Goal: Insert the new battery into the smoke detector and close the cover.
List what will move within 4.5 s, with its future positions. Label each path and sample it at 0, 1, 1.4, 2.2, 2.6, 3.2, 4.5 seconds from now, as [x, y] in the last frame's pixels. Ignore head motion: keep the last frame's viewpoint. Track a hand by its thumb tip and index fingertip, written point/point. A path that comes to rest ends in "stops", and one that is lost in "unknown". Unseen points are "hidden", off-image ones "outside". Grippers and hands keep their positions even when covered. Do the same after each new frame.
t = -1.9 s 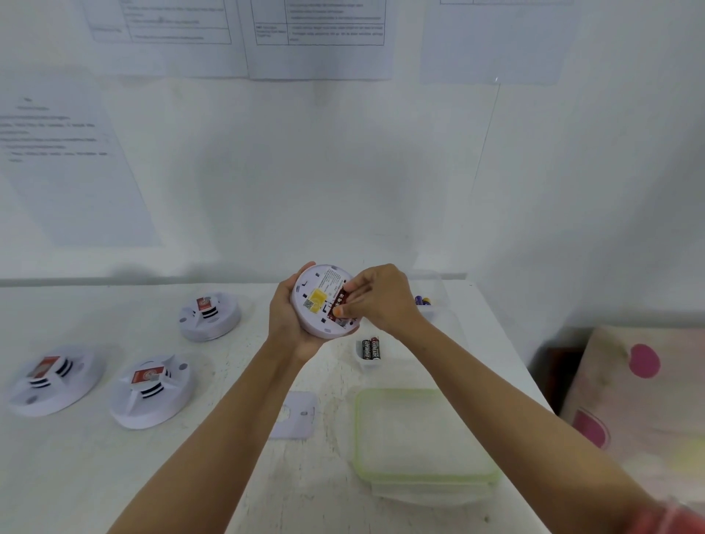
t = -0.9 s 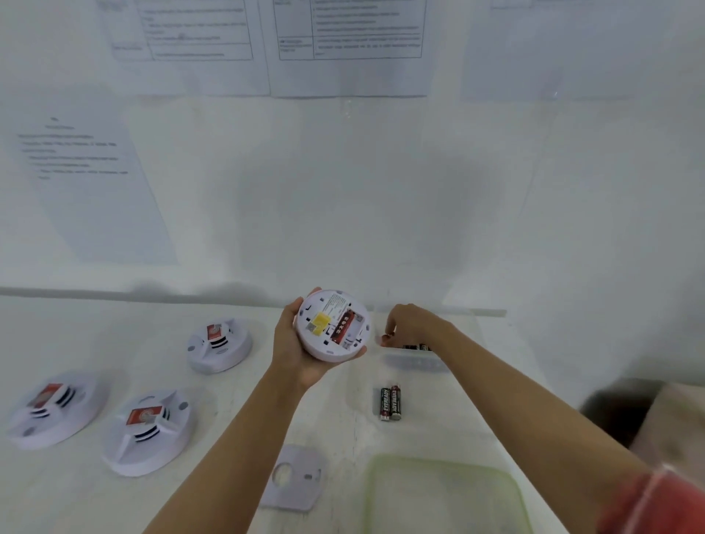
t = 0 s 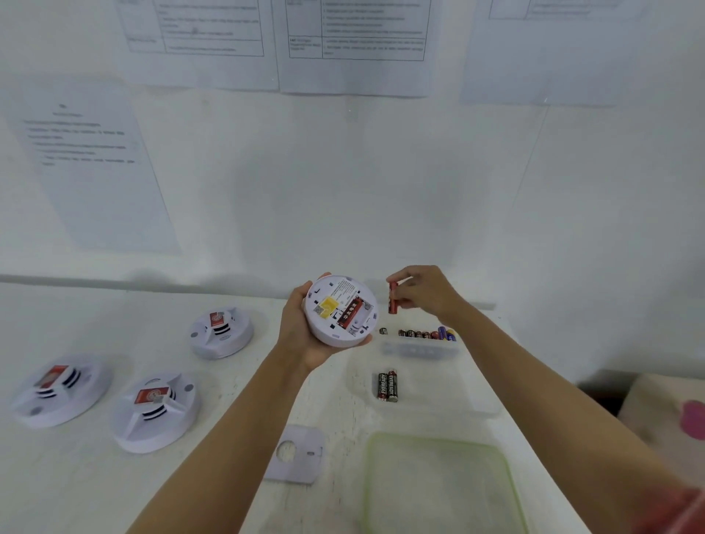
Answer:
round white smoke detector: [342, 310] [339, 318] [338, 325] [333, 317] [328, 329] [223, 394] [271, 377]
white cover plate with center hole: [290, 453] [290, 453] [290, 453] [290, 453] [290, 453] [277, 453] [275, 378]
red AA battery: [349, 313] [350, 321] [350, 331] [344, 321] [341, 333] [234, 398] hidden
red AA battery: [393, 297] [364, 324] [361, 336] [355, 325] [352, 338] [236, 413] hidden
left hand: [320, 283]/[340, 279] [319, 287]/[339, 282] [322, 291]/[341, 293] [319, 286]/[343, 293] [307, 294]/[329, 301] [201, 362]/[241, 352] [257, 333]/[270, 338]
right hand: [393, 297]/[389, 287] [364, 312]/[371, 306] [362, 324]/[368, 320] [355, 312]/[362, 290] [338, 352]/[355, 308] [268, 477]/[277, 418] [246, 402]/[265, 353]

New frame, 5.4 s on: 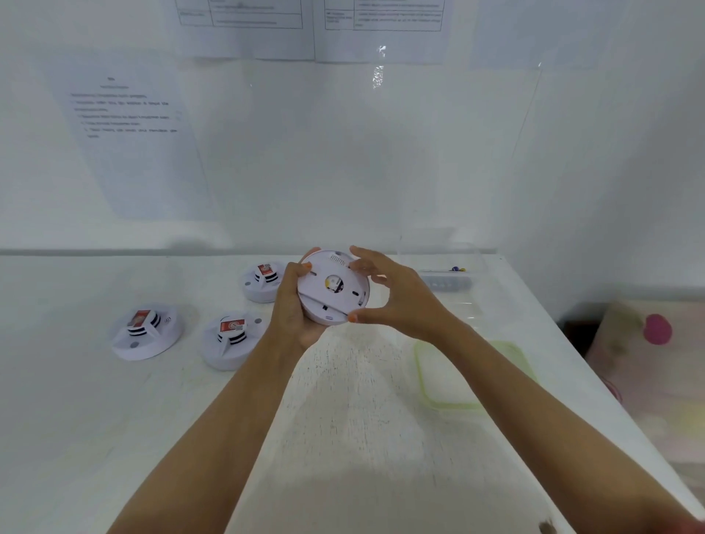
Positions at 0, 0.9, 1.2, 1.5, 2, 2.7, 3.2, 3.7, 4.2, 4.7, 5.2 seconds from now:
round white smoke detector: [333, 287] [330, 288] [333, 286] [335, 285] [335, 291] [352, 281] [365, 284] [363, 280] [359, 301] [354, 309] [353, 312]
left hand: [325, 270]/[334, 254] [306, 257]/[326, 251] [312, 254]/[335, 252] [316, 255]/[339, 255] [322, 260]/[348, 260] [326, 252]/[346, 255] [342, 280]/[354, 282] [342, 270]/[349, 260] [347, 304]/[349, 277] [341, 310]/[344, 284] [338, 312]/[341, 286]
right hand: [344, 320]/[349, 250] [340, 313]/[342, 266] [326, 300]/[338, 260] [327, 300]/[343, 267] [326, 298]/[352, 288] [339, 293]/[349, 248] [375, 292]/[358, 269] [372, 291]/[382, 256] [356, 324]/[373, 279] [350, 331]/[367, 285] [349, 335]/[366, 288]

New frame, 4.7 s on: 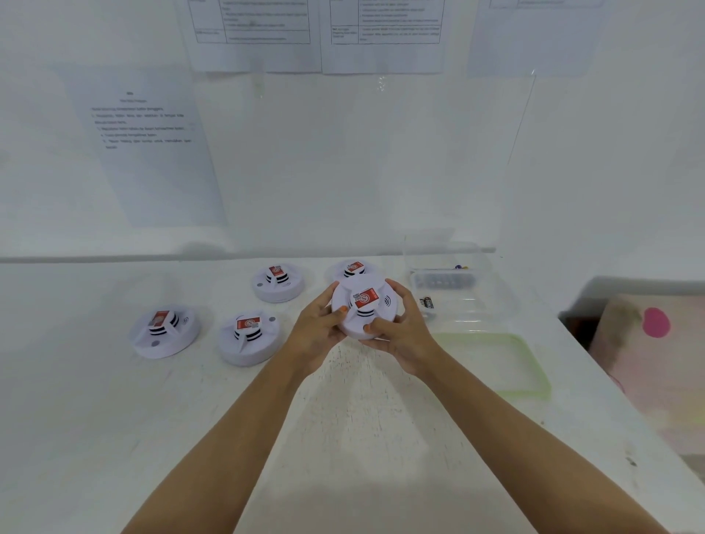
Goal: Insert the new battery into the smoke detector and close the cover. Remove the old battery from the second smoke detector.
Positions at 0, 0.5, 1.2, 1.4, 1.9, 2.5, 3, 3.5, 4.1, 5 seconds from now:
round white smoke detector: [365, 305] [364, 308] [357, 319] [356, 329] [359, 330] stops
round white smoke detector: [352, 272] [352, 272] [352, 272] [352, 272] [352, 272] [352, 272] [352, 272] [356, 269] [360, 246] [435, 255]
left hand: [352, 305]/[354, 282] [350, 307]/[351, 284] [346, 318]/[349, 297] [339, 322]/[334, 306] [337, 324]/[348, 319] [334, 321]/[334, 312] [336, 273]/[332, 275] [348, 268]/[346, 270] [361, 232]/[358, 243] [407, 233]/[441, 244]
right hand: [361, 325]/[377, 281] [361, 328]/[375, 284] [369, 320]/[371, 298] [380, 319]/[371, 308] [382, 330]/[368, 323] [385, 322]/[382, 305] [377, 259]/[375, 256] [369, 267]/[368, 264] [384, 244]/[386, 232] [427, 273]/[426, 234]

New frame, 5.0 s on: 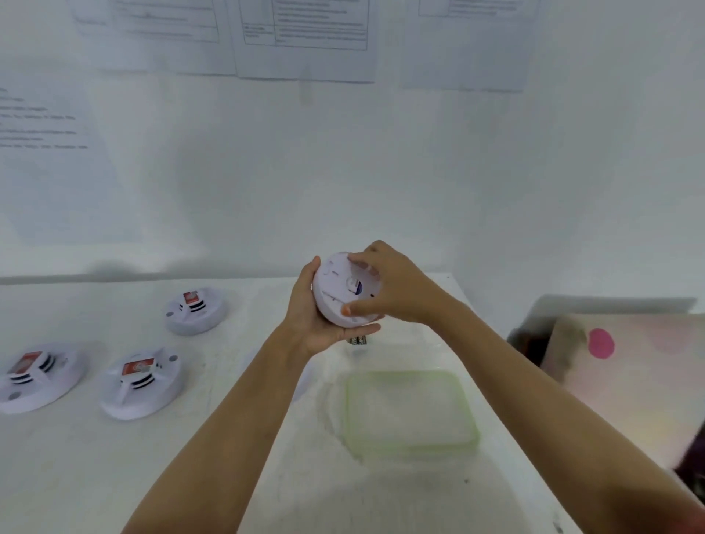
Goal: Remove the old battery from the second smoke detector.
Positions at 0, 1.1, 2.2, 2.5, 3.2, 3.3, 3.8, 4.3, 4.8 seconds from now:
round white smoke detector: [347, 290] [325, 300] [305, 291] [320, 287] [343, 287] [346, 286] [343, 276] [341, 279] [334, 270]
white cover plate with center hole: [352, 285] [333, 291] [298, 452] stops
blue and gold AA battery: hidden hidden [314, 296] [331, 290] [353, 287] [356, 287] [353, 277] [354, 281] [354, 270]
blue and gold AA battery: hidden hidden [322, 304] [341, 294] [361, 290] [363, 289] [360, 280] [360, 286] [352, 282]
left hand: [325, 260]/[364, 273] [311, 271]/[347, 290] [280, 265]/[322, 273] [298, 263]/[335, 269] [324, 264]/[354, 267] [327, 263]/[357, 266] [324, 254]/[354, 256] [324, 257]/[355, 259] [317, 249]/[349, 251]
right hand: [341, 309]/[345, 263] [324, 305]/[329, 275] [347, 287]/[343, 276] [317, 295]/[341, 285] [339, 298]/[358, 287] [343, 297]/[362, 285] [344, 289]/[357, 274] [350, 292]/[372, 294] [356, 295]/[344, 281]

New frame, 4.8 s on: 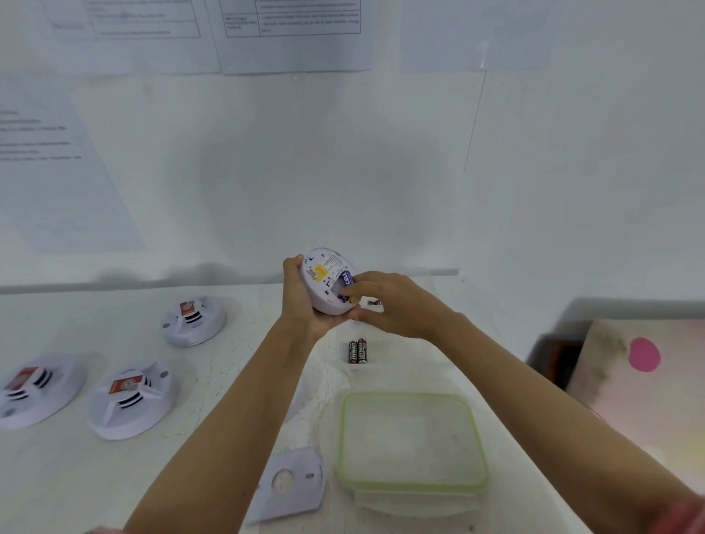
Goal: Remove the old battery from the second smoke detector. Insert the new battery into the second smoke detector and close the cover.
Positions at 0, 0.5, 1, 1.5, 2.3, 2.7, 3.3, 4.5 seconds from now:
round white smoke detector: [329, 281] [324, 280] [329, 280] [334, 285] [329, 280] [326, 284] [323, 280] [311, 281]
blue and gold AA battery: [348, 282] [373, 348] stops
blue and gold AA battery: [348, 294] [340, 289] [346, 290] [349, 293] [384, 332] [382, 347] stops
left hand: [310, 258]/[346, 259] [302, 260]/[332, 258] [308, 259]/[340, 257] [315, 262]/[343, 264] [307, 259]/[335, 259] [305, 265]/[333, 262] [301, 260]/[330, 257] [281, 259]/[298, 250]
right hand: [351, 309]/[339, 292] [376, 359]/[370, 355] [358, 280]/[361, 275] [336, 302]/[351, 291] [382, 340]/[388, 321] [381, 354]/[383, 343] [384, 320]/[384, 314] [351, 301]/[354, 291]

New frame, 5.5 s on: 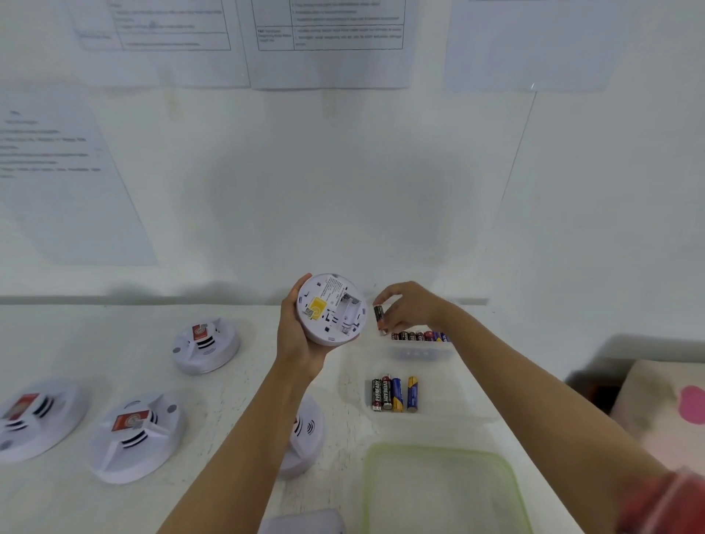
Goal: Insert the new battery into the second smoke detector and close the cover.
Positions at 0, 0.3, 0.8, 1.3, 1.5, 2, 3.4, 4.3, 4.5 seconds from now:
round white smoke detector: [332, 309] [339, 308] [350, 320] [354, 321] [354, 325] [354, 322] [349, 320] [343, 317] [340, 305]
black AA battery: [380, 318] [387, 285] [392, 297] [393, 305] [379, 316] [371, 320] [363, 326] [355, 325] [352, 313]
left hand: [308, 284]/[332, 278] [315, 280]/[342, 275] [323, 288]/[357, 292] [326, 290]/[359, 290] [328, 293]/[364, 294] [328, 292]/[364, 291] [330, 291]/[358, 292] [328, 293]/[357, 291] [321, 281]/[348, 278]
right hand: [382, 328]/[376, 311] [387, 293]/[383, 272] [392, 303]/[390, 281] [391, 312]/[392, 287] [375, 329]/[382, 303] [357, 325]/[373, 304] [360, 344]/[364, 319] [356, 336]/[361, 319] [371, 310]/[358, 301]

